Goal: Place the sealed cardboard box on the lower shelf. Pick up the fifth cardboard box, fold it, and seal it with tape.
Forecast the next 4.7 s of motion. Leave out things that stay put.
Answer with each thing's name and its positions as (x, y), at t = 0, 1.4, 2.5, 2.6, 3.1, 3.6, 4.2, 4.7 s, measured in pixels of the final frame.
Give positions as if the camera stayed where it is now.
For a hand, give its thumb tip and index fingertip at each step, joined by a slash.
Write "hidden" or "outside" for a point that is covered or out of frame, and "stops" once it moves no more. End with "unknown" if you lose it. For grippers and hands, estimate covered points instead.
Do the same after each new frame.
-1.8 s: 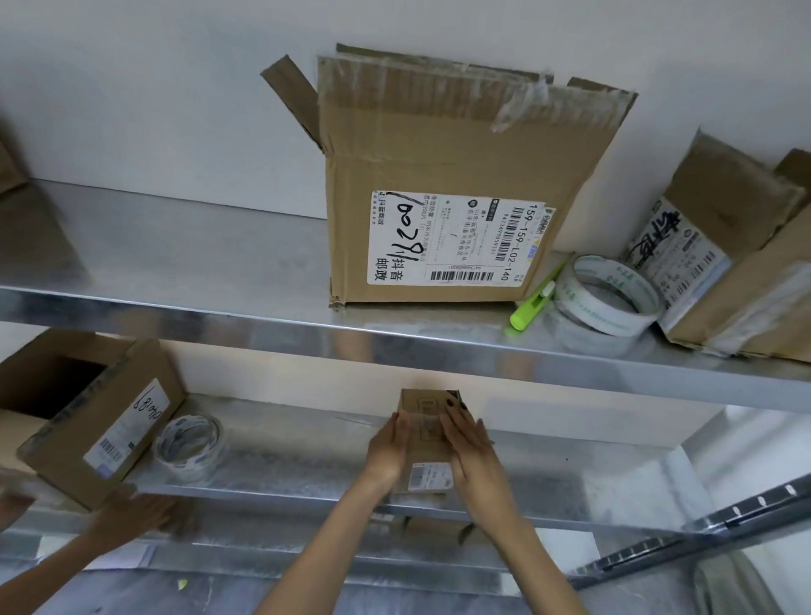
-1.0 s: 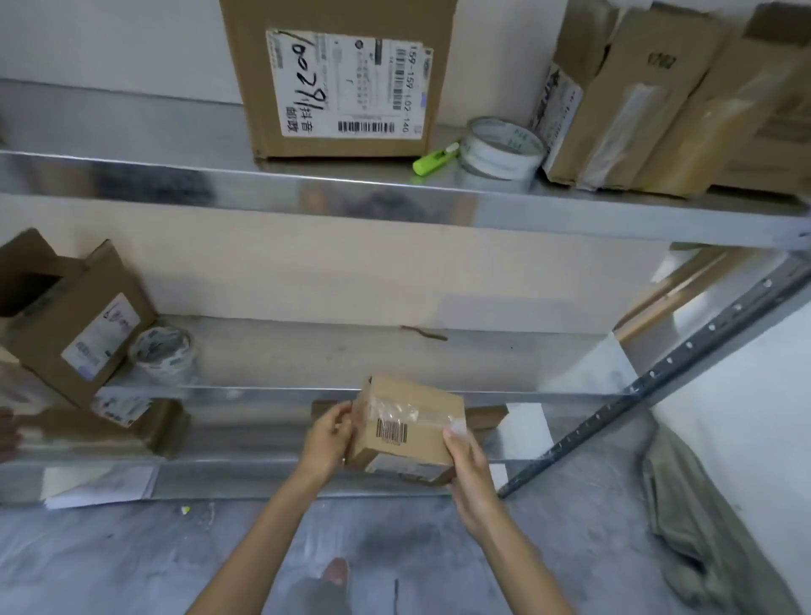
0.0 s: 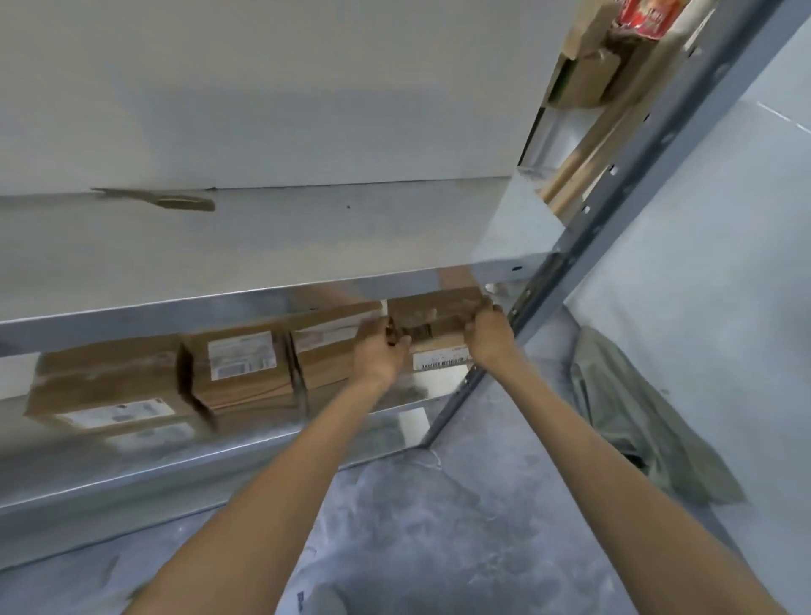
small taped cardboard box with barcode: (437, 330) (434, 357) stops
left hand: (408, 338)/(395, 326) (186, 189)/(198, 250) unknown
right hand: (472, 318)/(478, 303) (287, 224)/(167, 235) unknown

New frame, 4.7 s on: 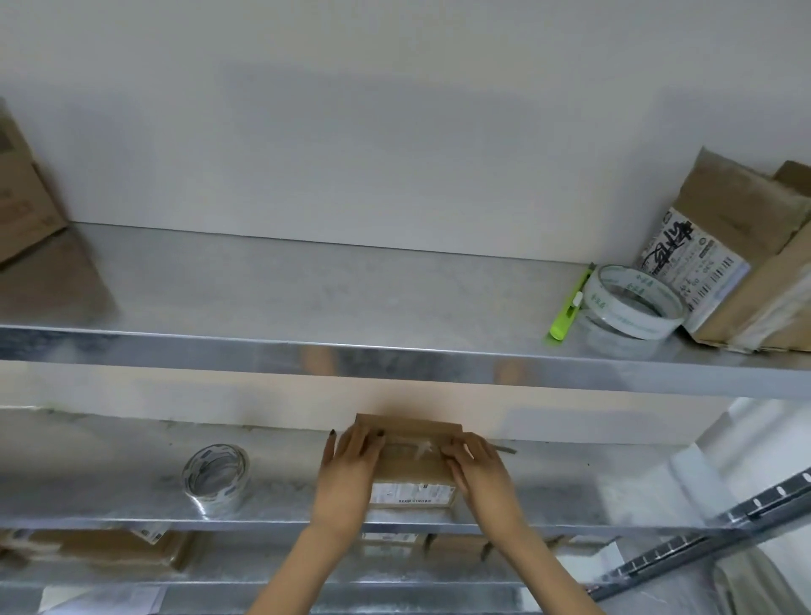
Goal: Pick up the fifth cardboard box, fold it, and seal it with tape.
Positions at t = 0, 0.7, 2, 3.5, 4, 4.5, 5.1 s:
roll of clear tape with white core: (634, 302) (618, 299) (445, 473) (464, 419) (453, 428) (490, 437) (486, 447)
left hand: (355, 483)/(378, 450) (441, 451)/(450, 453) (431, 476)/(431, 461) (364, 435)/(359, 441) (350, 433)/(352, 436) (352, 432)/(357, 434) (356, 438)/(356, 438)
right hand: (448, 463)/(440, 454) (609, 317)/(609, 284) (438, 466)/(433, 430) (446, 422)/(455, 422) (439, 437)/(436, 425) (459, 416)/(491, 442) (451, 428)/(488, 444)

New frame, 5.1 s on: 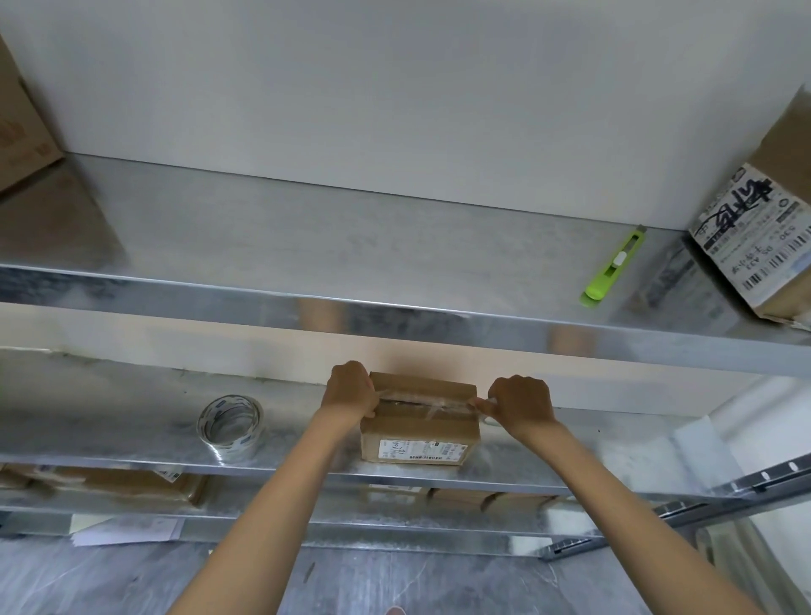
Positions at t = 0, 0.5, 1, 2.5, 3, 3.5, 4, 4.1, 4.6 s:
cardboard box with label marked 100291: (419, 421) (421, 426) (421, 424) (447, 422) (435, 420) (431, 420) (437, 429) (441, 431) (475, 429)
roll of clear tape with white core: (502, 411) (502, 417) (499, 419) (527, 395) (504, 397) (496, 398) (499, 407) (500, 407) (484, 383)
left hand: (370, 396)/(370, 396) (339, 430)/(356, 421) (465, 444)/(443, 395) (453, 445)/(425, 364) (443, 443)/(413, 366) (426, 373)/(406, 362) (468, 438)/(462, 360) (464, 433)/(464, 354) (448, 440)/(435, 370)
right hand: (468, 391)/(505, 408) (471, 395)/(494, 420) (471, 394)/(496, 419) (487, 378)/(525, 396) (467, 381)/(511, 397) (461, 379)/(502, 400) (469, 383)/(500, 409) (473, 384)/(488, 405) (473, 363)/(493, 380)

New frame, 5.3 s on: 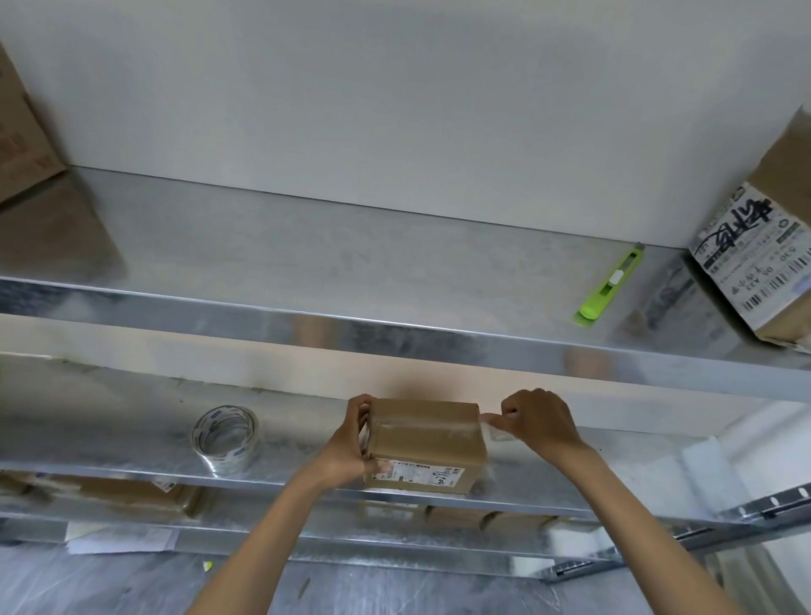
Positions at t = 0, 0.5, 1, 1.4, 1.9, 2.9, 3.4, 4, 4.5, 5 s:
cardboard box with label marked 100291: (424, 445) (426, 443) (432, 444) (427, 444) (450, 437) (414, 429) (418, 412) (441, 438) stops
roll of clear tape with white core: (511, 426) (508, 439) (506, 437) (503, 440) (493, 409) (480, 430) (442, 400) (406, 425) (452, 410) (464, 399)
left hand: (394, 470)/(380, 400) (427, 429)/(366, 384) (441, 434)/(408, 382) (460, 478)/(465, 389) (460, 449)/(457, 384) (428, 435)/(398, 367) (398, 399)/(365, 375) (387, 413)/(401, 408) (385, 397)/(397, 398) (409, 399)/(411, 402)
right hand: (481, 411)/(526, 425) (477, 417)/(510, 441) (475, 418)/(506, 442) (478, 419)/(507, 446) (509, 399)/(528, 434) (455, 401)/(477, 431) (427, 396)/(447, 416) (374, 427)/(390, 434) (423, 396)/(442, 404) (441, 430)/(453, 425)

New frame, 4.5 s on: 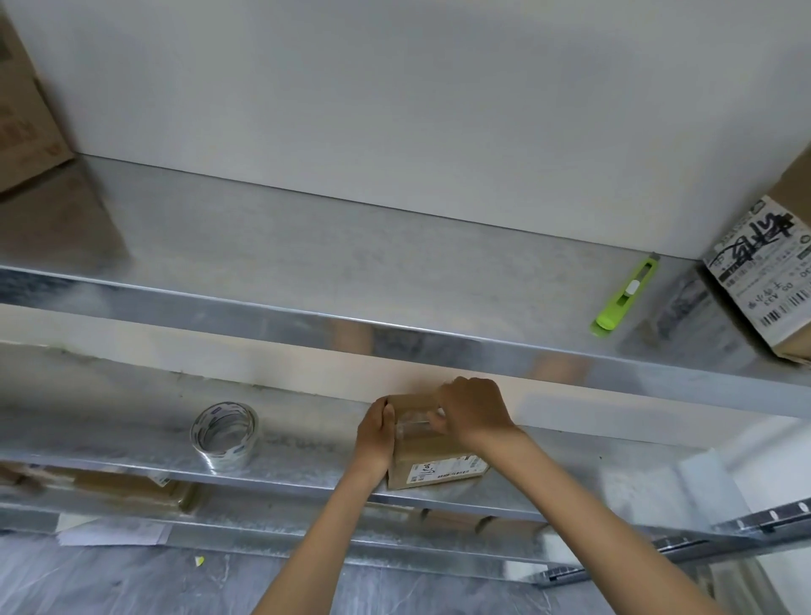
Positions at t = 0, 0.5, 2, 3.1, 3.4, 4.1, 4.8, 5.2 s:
cardboard box with label marked 100291: (435, 443) (440, 444) (457, 448) (449, 443) stops
green utility knife: (627, 293) (627, 293) (627, 293) (499, 499) (452, 456) (449, 464) (433, 470) (430, 464)
left hand: (388, 398)/(400, 400) (413, 401)/(414, 405) (433, 398)/(439, 398) (414, 413)/(421, 416) (410, 415)/(421, 414) (408, 418)/(413, 415) stops
right hand: (428, 399)/(446, 408) (444, 434)/(456, 429) (539, 418)/(534, 417) (467, 463)/(462, 441) (436, 428)/(437, 415) (435, 426)/(431, 431) (417, 432)/(417, 429) (417, 427)/(417, 428)

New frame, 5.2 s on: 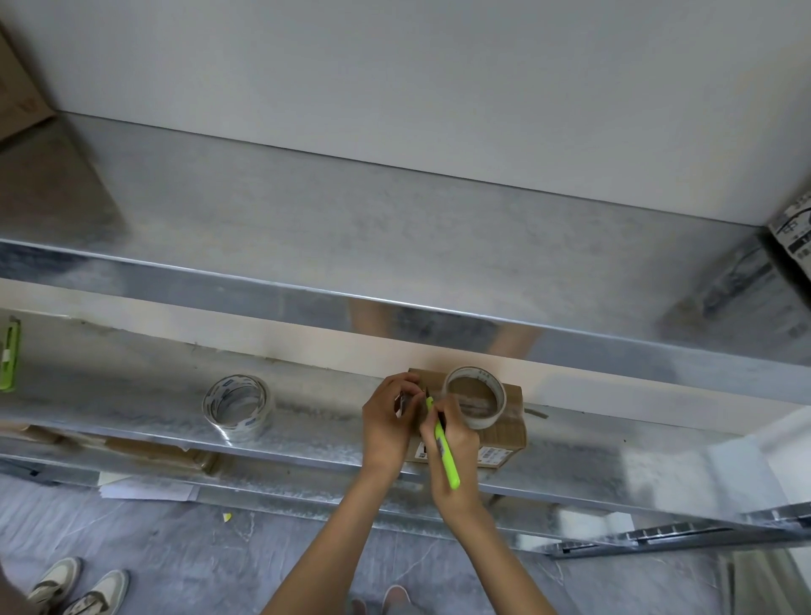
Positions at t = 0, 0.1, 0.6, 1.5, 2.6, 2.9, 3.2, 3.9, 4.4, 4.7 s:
green utility knife: (442, 444) (445, 444) (444, 455) (446, 457) (566, 261) (571, 266) (606, 270) stops
right hand: (429, 407)/(429, 408) (429, 411)/(428, 412) (431, 423)/(430, 412) (432, 427)/(429, 419) (684, 267)/(667, 267) (670, 290)/(643, 211) (511, 433)/(478, 414) (438, 388)/(434, 381) (443, 396)/(438, 407) (451, 413)/(443, 401)

